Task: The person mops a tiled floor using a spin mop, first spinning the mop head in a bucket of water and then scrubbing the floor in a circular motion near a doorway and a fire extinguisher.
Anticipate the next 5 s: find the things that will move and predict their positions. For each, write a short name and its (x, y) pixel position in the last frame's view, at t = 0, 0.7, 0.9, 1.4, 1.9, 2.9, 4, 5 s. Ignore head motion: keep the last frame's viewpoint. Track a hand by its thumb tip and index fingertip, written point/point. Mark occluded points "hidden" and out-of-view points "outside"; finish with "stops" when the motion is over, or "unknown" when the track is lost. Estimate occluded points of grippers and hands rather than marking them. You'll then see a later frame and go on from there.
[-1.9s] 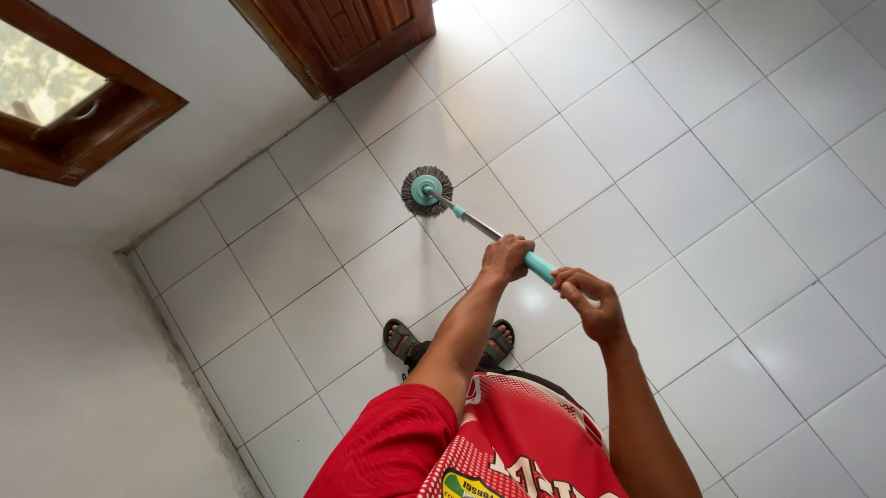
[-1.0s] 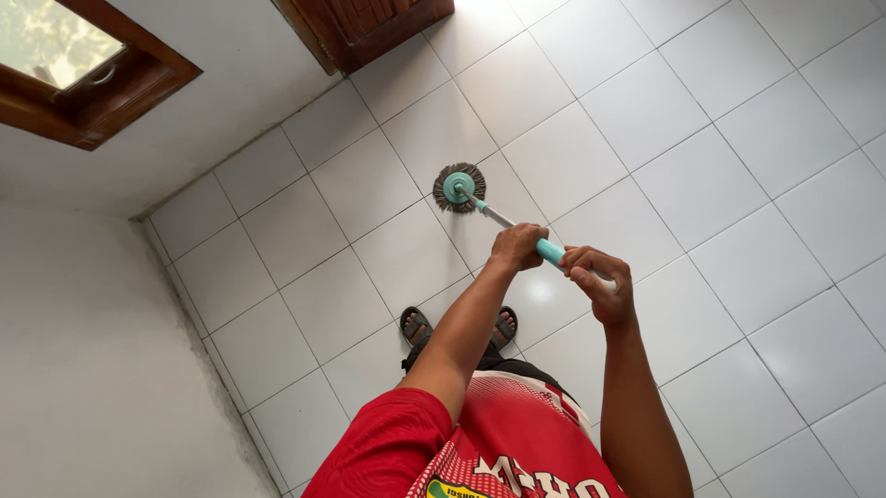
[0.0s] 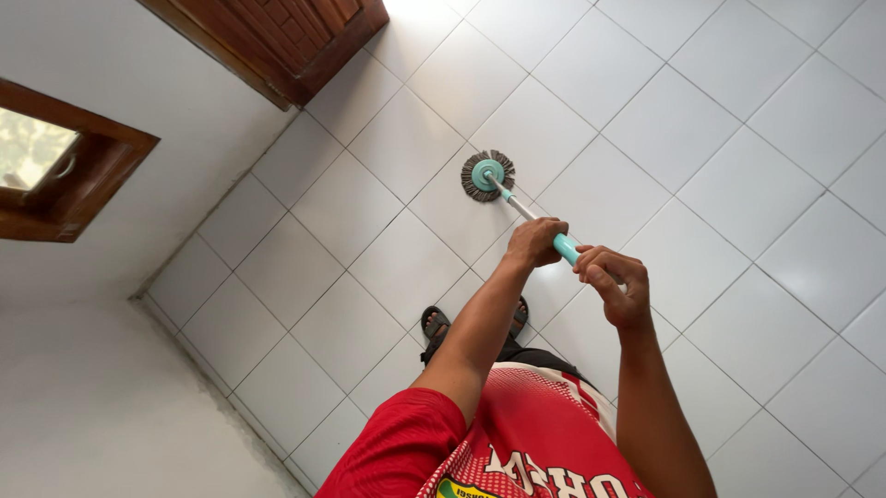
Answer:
teal spin mop: (522, 209) (446, 233) (467, 228) (514, 212) (362, 271) (271, 377) (277, 364) (305, 345)
left hand: (554, 247)/(558, 241) (497, 247)/(501, 244) (518, 247)/(525, 242) (554, 250)/(556, 243) (427, 287)/(426, 283) (346, 353)/(348, 349) (358, 346)/(354, 342) (380, 336)/(385, 327)
right hand: (592, 264)/(586, 284) (541, 242)/(538, 265) (568, 246)/(562, 270) (570, 270)/(568, 288) (405, 328)/(414, 339) (327, 378)/(329, 388) (311, 402)/(328, 406) (345, 394)/(350, 403)

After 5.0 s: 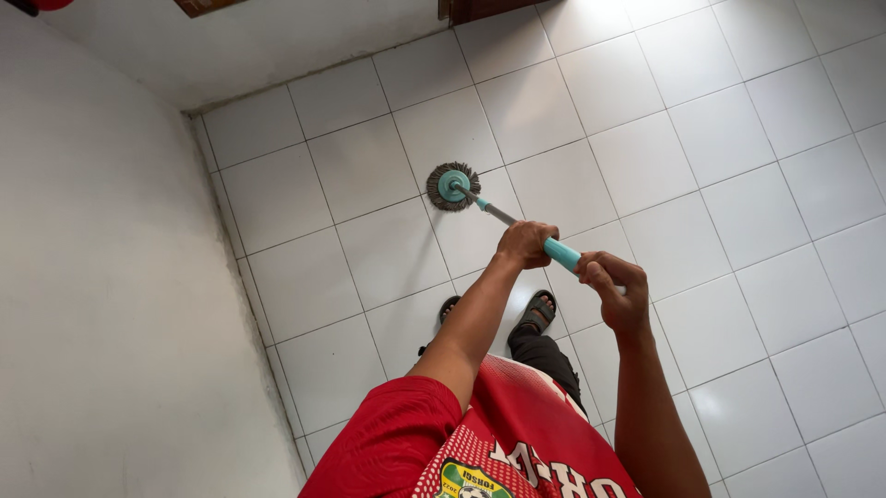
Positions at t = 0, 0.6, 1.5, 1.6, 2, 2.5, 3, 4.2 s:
teal spin mop: (500, 216) (408, 244) (468, 335) (460, 343) (366, 354) (207, 358) (244, 350) (159, 343)
left hand: (547, 246)/(554, 240) (465, 255)/(469, 256) (502, 359)/(505, 355) (491, 367)/(495, 363) (419, 370)/(420, 365) (291, 360)/(291, 359) (327, 369)/(327, 368) (247, 355)/(242, 349)
right hand: (592, 264)/(582, 277) (518, 254)/(510, 266) (528, 429)/(520, 437) (508, 449)/(505, 457) (407, 459)/(409, 460) (245, 426)/(253, 431) (293, 434)/(289, 447) (173, 417)/(185, 424)

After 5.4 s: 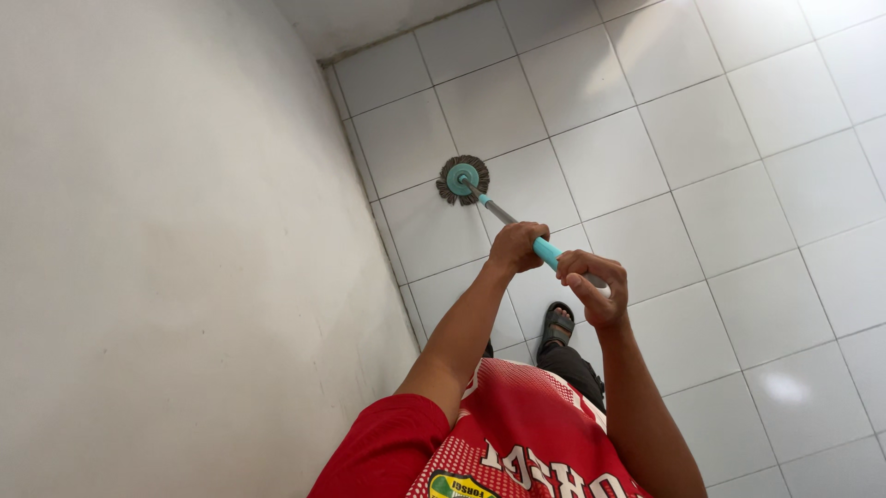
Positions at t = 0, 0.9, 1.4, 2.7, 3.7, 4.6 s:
teal spin mop: (500, 213) (527, 268) (642, 238) (643, 240) (457, 297) (594, 312)
left hand: (540, 250)/(539, 246) (575, 273)/(581, 256) (672, 260)/(675, 259) (673, 264)/(678, 263) (504, 307)/(502, 298) (627, 314)/(630, 307)
right hand: (569, 277)/(571, 287) (665, 292)/(658, 304) (781, 301)/(778, 309) (778, 289)/(769, 304) (541, 362)/(542, 362) (740, 344)/(729, 357)

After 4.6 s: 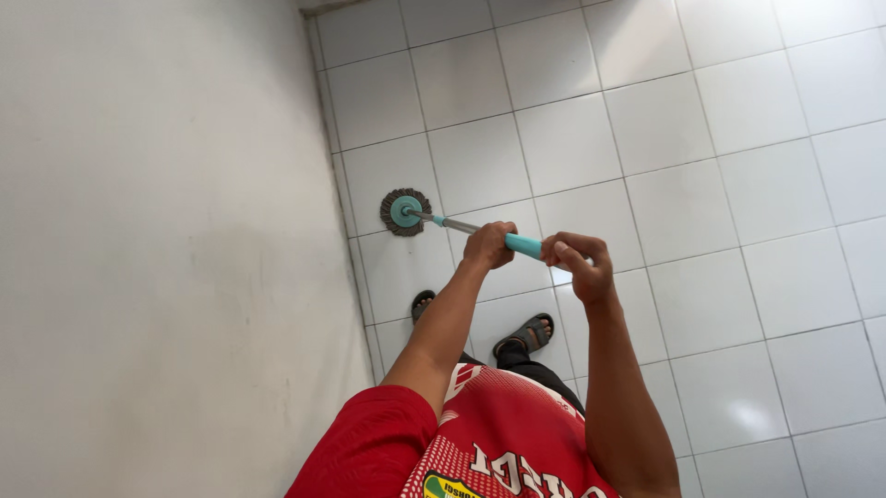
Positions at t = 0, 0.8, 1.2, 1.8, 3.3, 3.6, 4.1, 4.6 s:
teal spin mop: (460, 225) (577, 225) (597, 195) (724, 76) (736, 49) (840, 9) (780, 29) (697, 43)
left hand: (507, 245)/(511, 240) (598, 251)/(603, 246) (633, 223)/(635, 221) (736, 135)/(732, 127) (851, 75)/(825, 66) outside (791, 50)/(784, 56) (772, 62)/(767, 66)
right hand: (560, 247)/(551, 260) (684, 260)/(675, 268) (746, 213)/(730, 229) (815, 104)/(808, 120) (732, 76)/(731, 70) (802, 46)/(806, 42) (705, 92)/(711, 81) (653, 113)/(656, 102)

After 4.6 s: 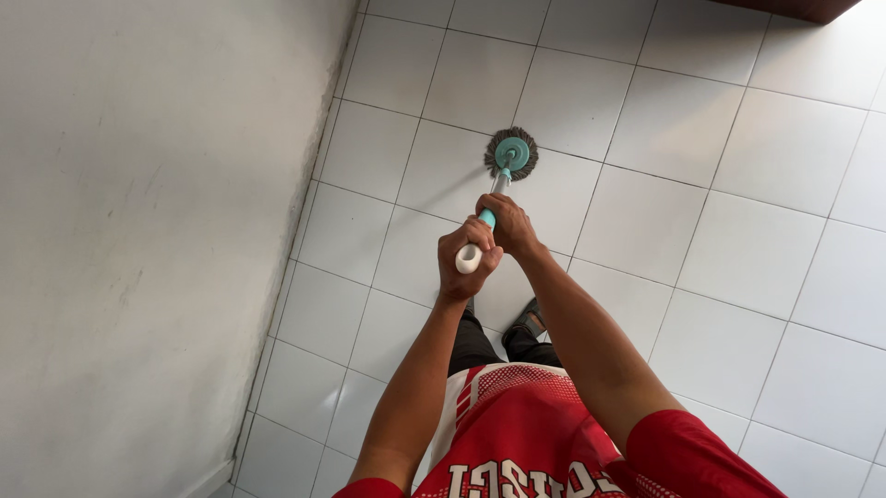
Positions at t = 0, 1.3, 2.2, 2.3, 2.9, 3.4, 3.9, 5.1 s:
teal spin mop: (500, 185) (616, 207) (387, 146) (390, 146) (555, 186) (679, 255) (575, 190) (635, 264)
left hand: (497, 246)/(484, 248) (559, 222)/(569, 211) (349, 200)/(362, 196) (355, 205)/(367, 198) (532, 262)/(532, 248) (639, 285)/(634, 284) (557, 247)/(550, 245) (594, 305)/(593, 308)
right hand: (472, 223)/(481, 215) (572, 227)/(587, 212) (382, 179)/(395, 175) (389, 187)/(400, 177) (530, 229)/(540, 216) (630, 261)/(634, 260) (538, 217)/(547, 211) (589, 279)/(613, 257)

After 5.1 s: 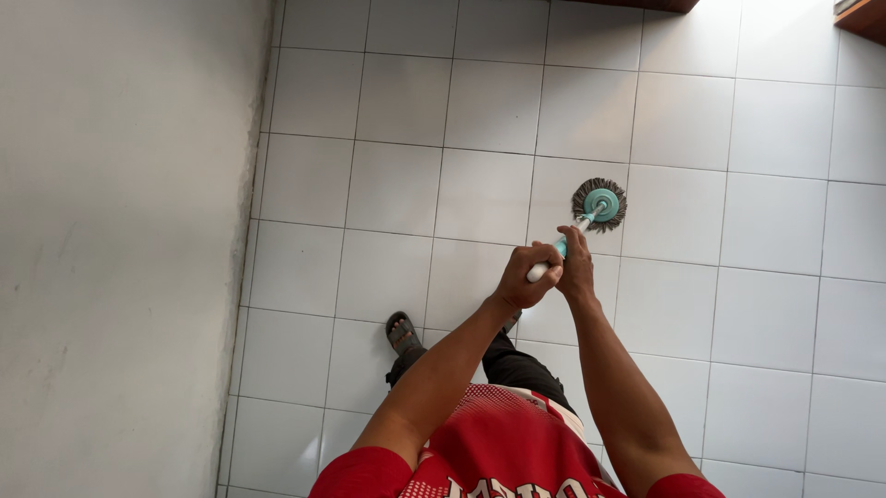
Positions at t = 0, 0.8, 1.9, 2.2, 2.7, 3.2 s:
teal spin mop: (581, 227) (310, 280) (550, 356) (607, 387) (493, 357) (383, 341)
left hand: (554, 269)/(554, 272) (266, 355)/(272, 360) (539, 442)/(537, 443) (583, 458)/(582, 457) (445, 428)/(448, 432) (360, 420)/(362, 425)
right hand: (544, 253)/(560, 228) (299, 307)/(311, 296) (520, 370)/(534, 369) (567, 400)/(578, 391) (455, 362)/(463, 356) (380, 358)/(381, 347)

